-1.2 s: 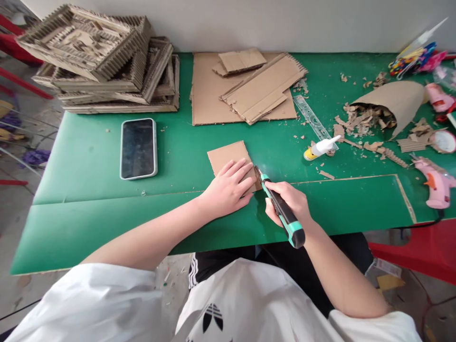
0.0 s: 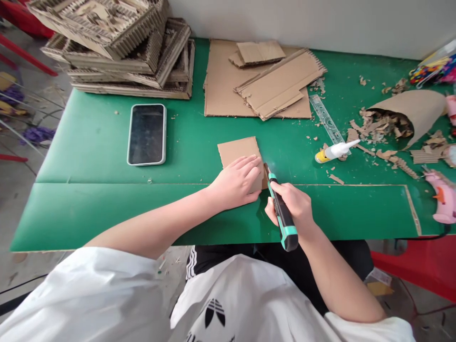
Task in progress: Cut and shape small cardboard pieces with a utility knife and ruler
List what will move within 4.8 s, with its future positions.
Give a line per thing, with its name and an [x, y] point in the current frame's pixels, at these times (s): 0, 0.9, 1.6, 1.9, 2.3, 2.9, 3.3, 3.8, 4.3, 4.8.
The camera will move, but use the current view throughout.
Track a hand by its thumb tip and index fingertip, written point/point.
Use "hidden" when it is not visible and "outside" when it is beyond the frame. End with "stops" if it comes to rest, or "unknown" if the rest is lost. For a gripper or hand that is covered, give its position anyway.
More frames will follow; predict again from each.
black and teal utility knife: [281, 209] [286, 206] [285, 213] [285, 215] [287, 223] [290, 213] [286, 213] [287, 218] [303, 215] [290, 209]
right hand: [273, 198]/[270, 184] [273, 196]/[271, 181] [276, 202]/[270, 189] [276, 204]/[270, 191] [278, 210]/[273, 200] [278, 202]/[275, 187] [275, 200]/[270, 187] [277, 204]/[271, 194] [285, 200]/[284, 184] [277, 198]/[274, 184]

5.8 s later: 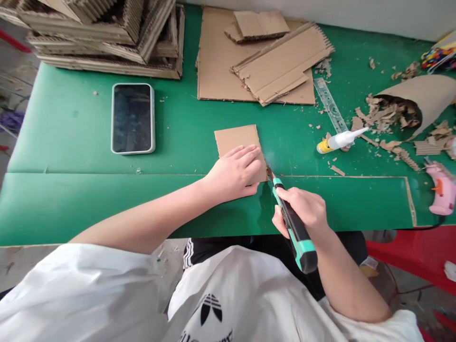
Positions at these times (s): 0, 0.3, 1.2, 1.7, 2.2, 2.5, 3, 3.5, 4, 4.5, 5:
small square cardboard piece: [239, 149] [240, 149] [285, 133] [277, 154] [278, 155] [277, 151] [279, 163] [292, 122] [277, 100] [265, 144] [268, 140]
black and teal utility knife: [293, 221] [308, 222] [345, 127] [396, 103] [335, 120] [384, 113] [331, 124] [371, 109] [400, 129] [355, 92] [295, 168]
left hand: [256, 181]/[258, 167] [261, 186]/[261, 163] [266, 137]/[275, 126] [269, 135]/[249, 149] [273, 139]/[251, 151] [270, 133]/[249, 146] [275, 142]/[252, 154] [266, 134]/[281, 123] [257, 133]/[270, 117] [255, 147]/[254, 139] [257, 149]/[264, 135]
right hand: [280, 206]/[275, 194] [288, 206]/[288, 192] [292, 132]/[329, 112] [311, 96]/[389, 49] [290, 120]/[322, 81] [313, 107]/[367, 68] [292, 121]/[334, 82] [328, 102]/[379, 69] [358, 117]/[384, 70] [364, 125]/[386, 44] [291, 188]/[299, 145]

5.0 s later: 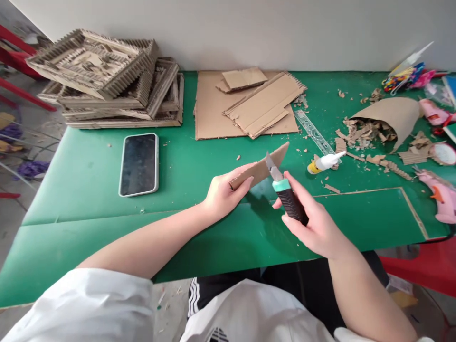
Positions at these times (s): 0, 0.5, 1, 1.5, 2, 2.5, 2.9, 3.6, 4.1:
small square cardboard piece: [259, 170] [264, 171] [269, 177] [271, 177] [271, 176] [270, 177] [266, 171] [263, 170] [262, 171]
black and teal utility knife: [286, 195] [271, 212] [291, 212] [276, 222] [275, 223] [288, 228] [270, 221] [270, 217] [269, 213]
left hand: [250, 179]/[255, 166] [252, 187]/[263, 172] [254, 194]/[269, 179] [254, 195]/[270, 178] [255, 194]/[270, 177] [256, 193]/[271, 179] [255, 196]/[273, 179] [252, 194]/[269, 177] [253, 195]/[267, 178]
right hand: [286, 214]/[286, 173] [272, 228]/[266, 194] [287, 221]/[282, 193] [275, 233]/[273, 205] [276, 232]/[271, 206] [283, 235]/[284, 207] [272, 233]/[268, 208] [270, 230]/[268, 202] [270, 229]/[270, 201]

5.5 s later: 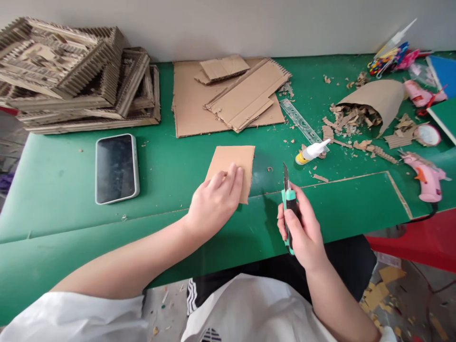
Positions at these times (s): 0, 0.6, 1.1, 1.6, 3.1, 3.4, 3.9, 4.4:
small square cardboard piece: [231, 171] [238, 170] stops
black and teal utility knife: hidden [286, 211] [293, 209] [299, 207] [289, 207] [290, 212] [291, 220] [286, 208]
left hand: [239, 190]/[245, 171] [267, 199]/[253, 173] [262, 195]/[255, 172] stops

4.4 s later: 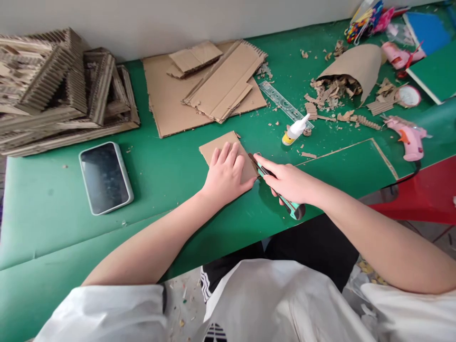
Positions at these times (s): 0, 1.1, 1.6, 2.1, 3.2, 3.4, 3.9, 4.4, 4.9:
small square cardboard piece: [228, 160] [229, 159] [227, 160] [214, 152] [238, 185] stops
black and teal utility knife: [278, 188] [290, 207] [288, 185] [295, 182] [267, 176] [267, 176] [267, 179] [266, 180] [264, 182]
left hand: [253, 179]/[244, 159] [255, 177]/[247, 158] [252, 180]/[251, 162] [186, 133]/[195, 129] [235, 173]/[235, 161] [234, 172]/[233, 160] stops
right hand: [266, 175]/[254, 155] [285, 201]/[267, 174] [285, 178]/[286, 150] [291, 175]/[283, 158] [248, 165]/[233, 150] [248, 165]/[232, 150] [247, 165]/[234, 149] [245, 166]/[233, 150] [249, 170]/[235, 153]

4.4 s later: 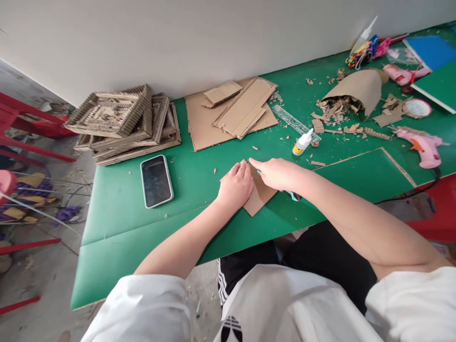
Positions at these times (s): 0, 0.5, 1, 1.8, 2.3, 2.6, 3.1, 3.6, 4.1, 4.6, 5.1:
small square cardboard piece: [254, 190] [253, 191] [253, 191] [254, 192] [253, 189] [252, 189] [251, 186] [257, 176] [263, 168] [263, 170] [266, 172]
black and teal utility knife: [279, 183] [278, 186] [286, 194] [279, 186] [281, 189] [282, 190] [290, 198] [304, 168] [283, 190] [282, 201] [290, 183]
left hand: [253, 178]/[251, 165] [252, 178]/[252, 165] [252, 178]/[251, 166] [261, 187]/[252, 169] [260, 187]/[251, 168] [260, 187]/[252, 169] [260, 188]/[250, 170] [249, 169]/[245, 156] [253, 177]/[258, 171] [254, 180]/[258, 176] [257, 182]/[263, 182]
right hand: [261, 171]/[251, 159] [265, 175]/[252, 162] [277, 186]/[259, 171] [265, 175]/[253, 162] [266, 181]/[254, 166] [270, 182]/[256, 167] [280, 189]/[263, 173] [297, 171]/[295, 152] [276, 187]/[271, 179] [273, 188]/[268, 193] [274, 187]/[272, 180]

